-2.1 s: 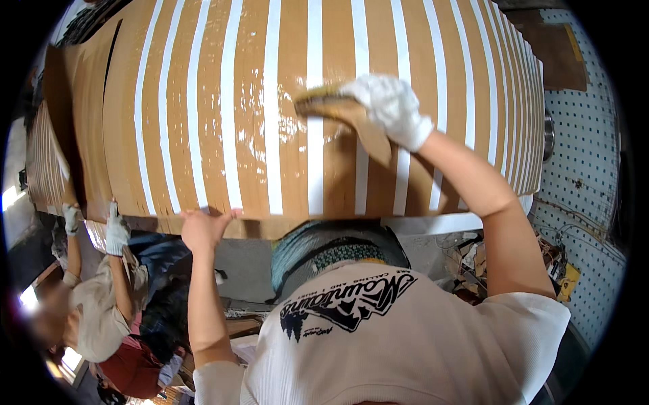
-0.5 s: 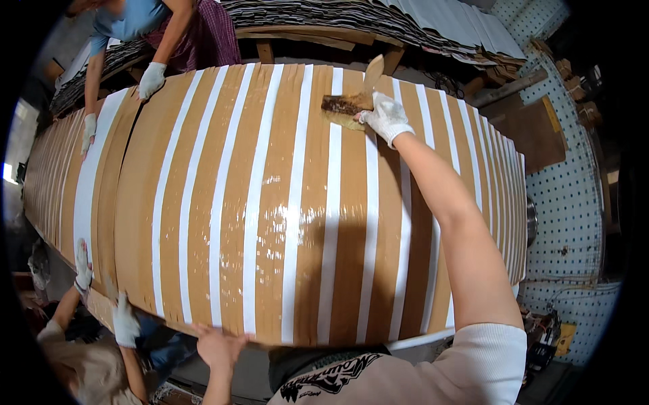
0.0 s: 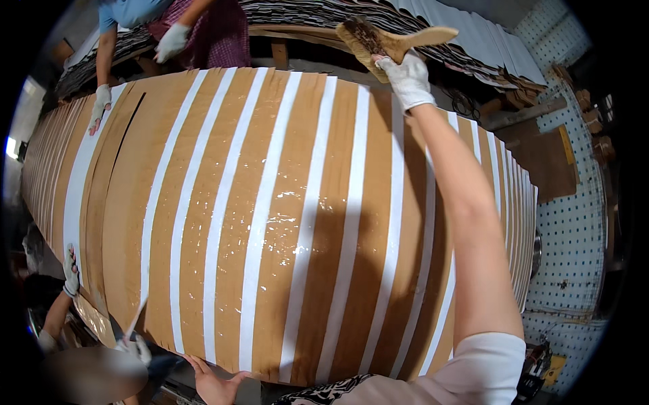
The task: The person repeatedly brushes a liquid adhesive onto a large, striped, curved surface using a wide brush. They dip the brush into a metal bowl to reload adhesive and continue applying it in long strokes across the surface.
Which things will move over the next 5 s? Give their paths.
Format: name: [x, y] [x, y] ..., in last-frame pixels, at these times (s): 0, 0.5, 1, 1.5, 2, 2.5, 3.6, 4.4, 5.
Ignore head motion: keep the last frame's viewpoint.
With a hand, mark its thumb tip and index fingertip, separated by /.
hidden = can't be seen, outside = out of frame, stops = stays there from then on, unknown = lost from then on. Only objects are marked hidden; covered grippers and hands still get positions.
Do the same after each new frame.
wide wooden brush: [385, 46] [298, 54] [288, 37] [316, 83] [305, 82] [401, 149] [408, 220] [360, 285] [430, 307]
right hand: [374, 63]/[392, 56] [305, 66]/[318, 50] [274, 50]/[295, 46] [307, 88]/[320, 94] [296, 98]/[306, 106] [395, 151]/[402, 153] [387, 229]/[392, 232] [337, 297]/[348, 293] [417, 317]/[430, 308]

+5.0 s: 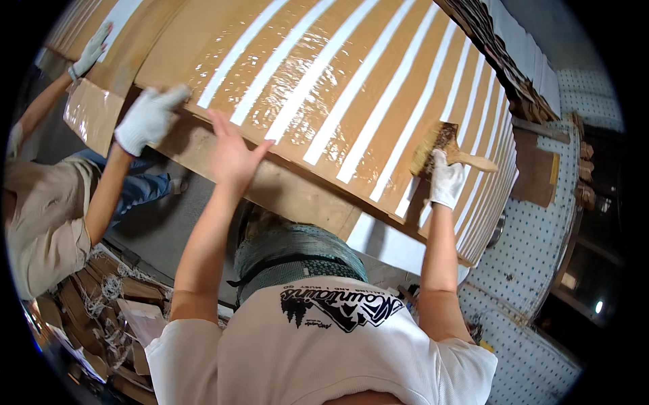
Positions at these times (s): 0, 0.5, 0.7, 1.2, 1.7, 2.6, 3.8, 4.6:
wide wooden brush: [446, 150] [305, 69] [267, 78] [355, 145] [423, 203] [390, 106] [425, 116] [393, 214]
left hand: [269, 143]/[219, 113] [252, 191]/[239, 167] [243, 183]/[232, 159] [267, 173]/[258, 152] [321, 238]/[315, 221] [317, 175]/[284, 151] [316, 185]/[282, 157] [324, 179]/[273, 146]
right hand: [436, 152]/[443, 155] [311, 74]/[294, 61] [271, 75]/[255, 69] [360, 143]/[349, 138] [425, 199]/[418, 194] [393, 113]/[402, 116] [435, 122]/[430, 106] [406, 216]/[405, 200]

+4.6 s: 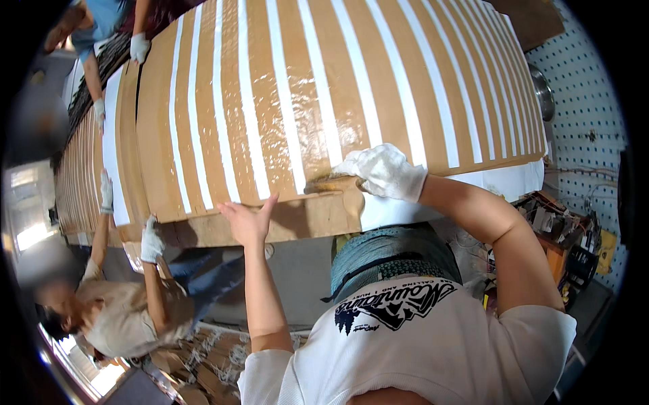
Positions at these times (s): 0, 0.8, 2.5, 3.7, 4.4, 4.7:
wide wooden brush: [340, 185] [519, 129] [547, 107] [332, 65] outside [311, 67]
left hand: [275, 197]/[226, 202] [482, 138]/[477, 116] [514, 144]/[512, 134] [327, 209]/[326, 187] [323, 231]/[331, 212] [325, 222]/[331, 196]
right hand: [357, 176]/[343, 162] [518, 124]/[517, 127] [551, 109]/[546, 107] [343, 68]/[333, 55] outside [325, 67]/[308, 59]

